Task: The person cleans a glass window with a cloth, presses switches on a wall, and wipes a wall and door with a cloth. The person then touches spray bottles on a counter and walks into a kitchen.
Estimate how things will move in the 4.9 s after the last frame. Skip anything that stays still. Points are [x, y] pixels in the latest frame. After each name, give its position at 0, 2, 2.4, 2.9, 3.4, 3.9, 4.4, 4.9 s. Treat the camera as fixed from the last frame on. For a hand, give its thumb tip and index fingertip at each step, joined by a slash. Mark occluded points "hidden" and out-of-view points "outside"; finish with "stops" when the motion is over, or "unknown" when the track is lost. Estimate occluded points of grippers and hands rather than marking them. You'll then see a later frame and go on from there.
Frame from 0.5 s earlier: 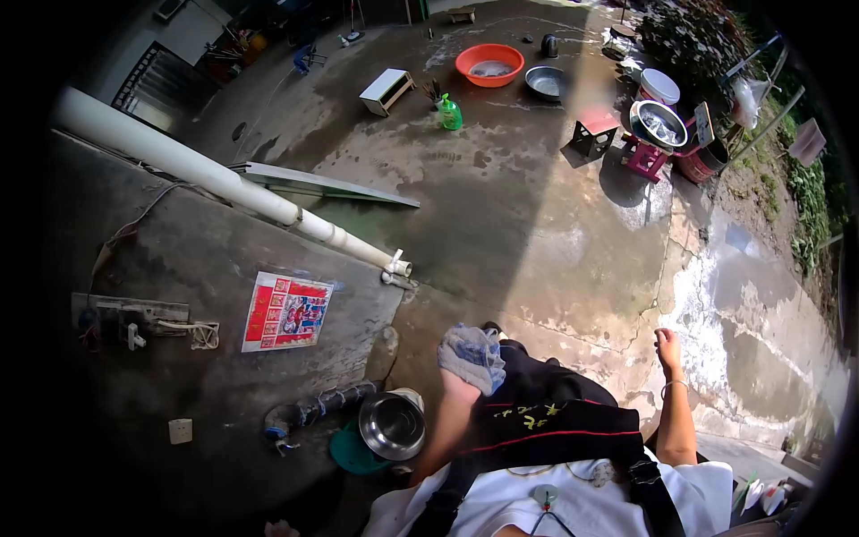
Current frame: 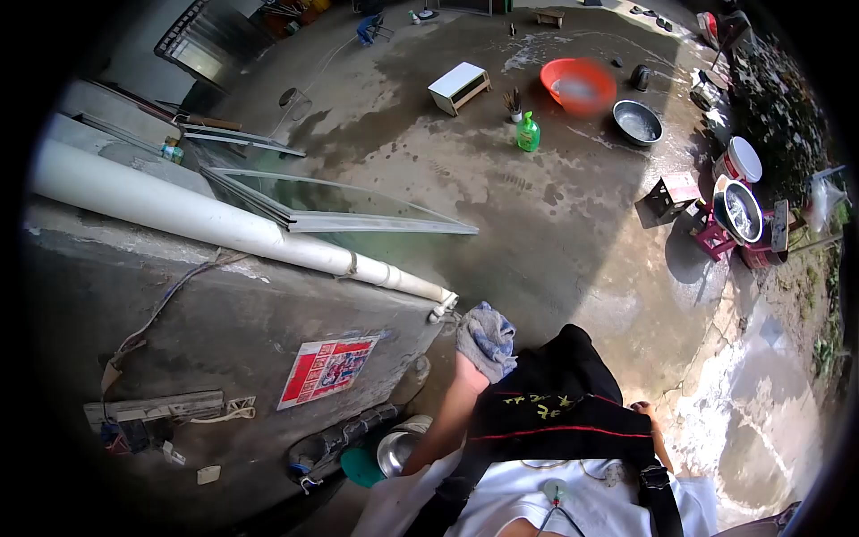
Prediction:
blue-grey cleaning cloth: [486, 341] [332, 82] [290, 110] [220, 139] [191, 158] stops
left hand: [473, 316]/[486, 313] [315, 76]/[319, 71] [274, 103]/[279, 104] [208, 134]/[209, 137] [186, 152]/[182, 161] stops
right hand: [633, 401]/[629, 402] [419, 31]/[420, 33] [305, 71]/[307, 74] [252, 98]/[253, 101] [175, 134]/[172, 135] [165, 149]/[164, 150] [166, 151]/[163, 151] [196, 123]/[195, 123]

